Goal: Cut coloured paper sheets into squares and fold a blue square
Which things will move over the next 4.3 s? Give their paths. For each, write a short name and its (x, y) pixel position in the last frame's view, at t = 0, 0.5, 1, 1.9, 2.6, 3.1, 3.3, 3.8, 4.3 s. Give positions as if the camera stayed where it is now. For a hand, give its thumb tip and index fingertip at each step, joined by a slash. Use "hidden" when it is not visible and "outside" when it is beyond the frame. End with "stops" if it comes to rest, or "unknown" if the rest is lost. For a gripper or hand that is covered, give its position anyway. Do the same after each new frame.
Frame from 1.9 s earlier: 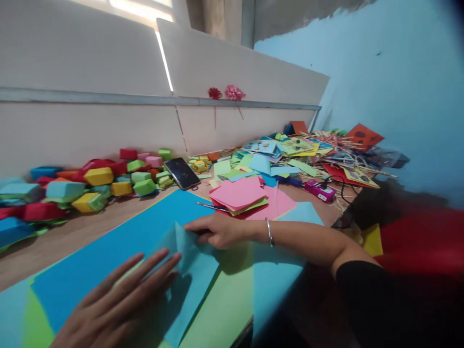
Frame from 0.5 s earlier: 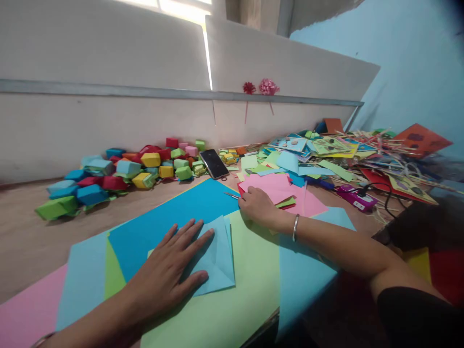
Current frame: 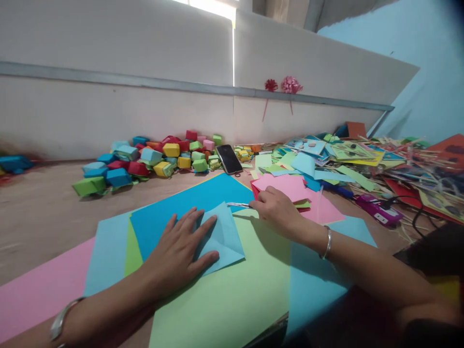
silver craft knife: (245, 205) (246, 227) (244, 243) (245, 247) (234, 254) (235, 244) (244, 233) (246, 235) (248, 222)
large light blue folded paper: (216, 240) (209, 226) (201, 233) (200, 236) (202, 232) stops
left hand: (215, 249)/(215, 218) (207, 234)/(210, 214) (214, 248)/(220, 236) (218, 252)/(227, 230) unknown
right hand: (259, 203)/(255, 207) (253, 222)/(246, 225) (253, 239)/(241, 243) (251, 250)/(253, 250) (233, 259)/(250, 260) (240, 247)/(235, 246) (251, 232)/(243, 233) (258, 231)/(247, 237) (263, 220)/(251, 226)

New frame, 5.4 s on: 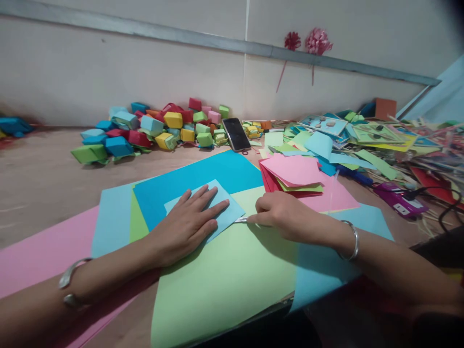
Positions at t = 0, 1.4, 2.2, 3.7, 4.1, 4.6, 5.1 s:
silver craft knife: (248, 220) (226, 233) (257, 212) (323, 224) stops
large light blue folded paper: (207, 208) (205, 208) (199, 197) (185, 181) stops
light blue paper strip: (319, 145) (319, 145) (319, 145) (282, 151) (221, 199) (226, 219) (231, 233)
left hand: (217, 220)/(228, 204) (214, 234)/(231, 213) (211, 224)/(233, 214) (195, 203)/(208, 191) (202, 208)/(199, 193) (203, 257)/(223, 250) (229, 277)/(223, 262)
right hand: (260, 217)/(250, 220) (235, 235)/(231, 233) (280, 216)/(259, 210) (293, 156)/(287, 124) (235, 203)/(221, 178) (249, 227)/(247, 226) (249, 255)/(243, 253)

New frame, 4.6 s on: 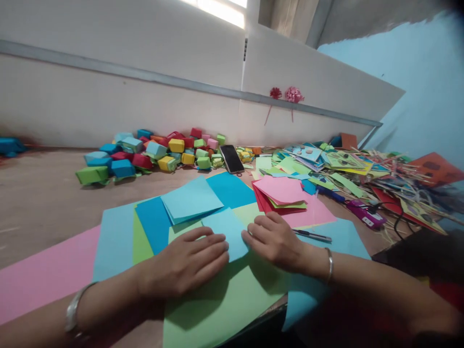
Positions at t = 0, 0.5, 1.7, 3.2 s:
silver craft knife: (310, 235) (310, 235) (274, 248) (253, 262)
light blue paper strip: (227, 233) (230, 247) (234, 249) (226, 241)
left hand: (211, 264)/(226, 259) (233, 283)/(224, 274) (224, 273)/(245, 250) (229, 272)/(243, 248)
right hand: (248, 238)/(245, 238) (247, 266)/(241, 265) (282, 249)/(272, 248) (257, 269)/(259, 273)

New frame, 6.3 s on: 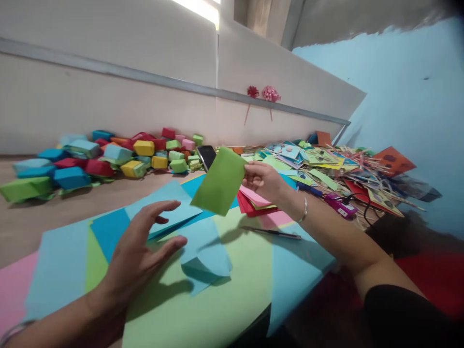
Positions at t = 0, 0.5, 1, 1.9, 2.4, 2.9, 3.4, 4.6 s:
silver craft knife: (272, 232) (267, 231) (263, 229) (254, 246) (252, 241) (251, 253) (249, 262) (242, 273)
green folded paper: (220, 182) (206, 247) (210, 255) (211, 261) (209, 260) (210, 261) (207, 250) (205, 252)
left hand: (181, 229)/(176, 205) (176, 233)/(191, 237) (202, 280)/(218, 250) (204, 261)/(225, 244) (205, 260)/(220, 250) (205, 266)/(221, 248) (209, 284)/(227, 271) (206, 298)/(226, 271)
right hand: (242, 165)/(245, 168) (230, 244)/(222, 256) (272, 230)/(262, 231) (265, 240)/(254, 245) (265, 234)/(254, 239) (262, 242)/(251, 250) (259, 254)/(248, 263) (256, 264)/(243, 274)

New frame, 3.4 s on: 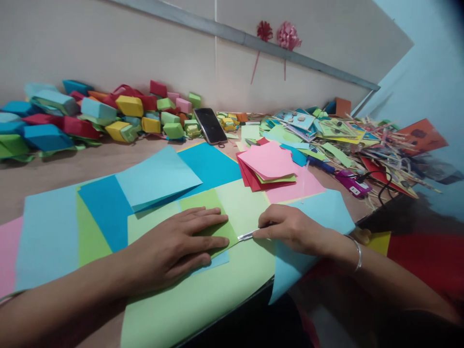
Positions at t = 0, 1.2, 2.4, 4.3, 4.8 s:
silver craft knife: (252, 235) (244, 243) (228, 257) (261, 215) (261, 215)
green folded paper: (210, 220) (208, 223) (205, 229) (214, 234) (214, 234)
dark blue folded paper: (295, 155) (295, 155) (295, 155) (295, 155) (306, 137)
left hand: (210, 256)/(230, 244) (207, 269)/(229, 245) (208, 248)/(228, 245) unknown
right hand: (263, 230)/(251, 238) (261, 240)/(246, 248) (247, 268)/(233, 266) (290, 163)/(293, 156) unknown

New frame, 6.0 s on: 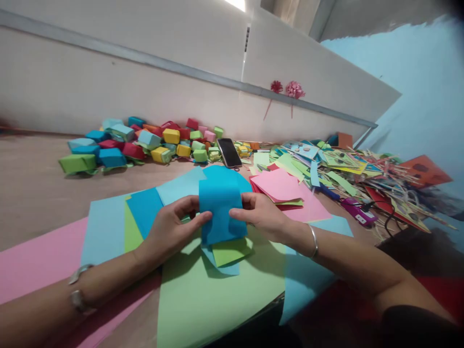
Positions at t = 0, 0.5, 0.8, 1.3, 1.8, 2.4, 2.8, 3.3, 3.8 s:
silver craft knife: (267, 233) (266, 231) (263, 237) (260, 225) (245, 217) (240, 232) (238, 229) (250, 217) (247, 232)
large light blue folded paper: (178, 187) (178, 187) (178, 187) (178, 187) (178, 187) (193, 187) (204, 188) stops
dark blue folded paper: (221, 210) (212, 219) (221, 235) (226, 230) (228, 229) (225, 235) (223, 237) (227, 225) (224, 228)
left hand: (213, 210)/(209, 207) (192, 209)/(209, 194) (203, 219)/(217, 213) (221, 253)/(225, 244) (223, 253)/(229, 250) (215, 229)/(216, 204) (208, 215)/(202, 215) (206, 214)/(199, 217) (204, 212)/(199, 216)
right hand: (224, 213)/(233, 209) (276, 241)/(267, 235) (276, 240)/(264, 239) (273, 223)/(260, 224) (259, 218)/(247, 218) (251, 224)/(243, 227) (257, 222)/(246, 225) (268, 215)/(254, 216) (266, 216)/(254, 225)

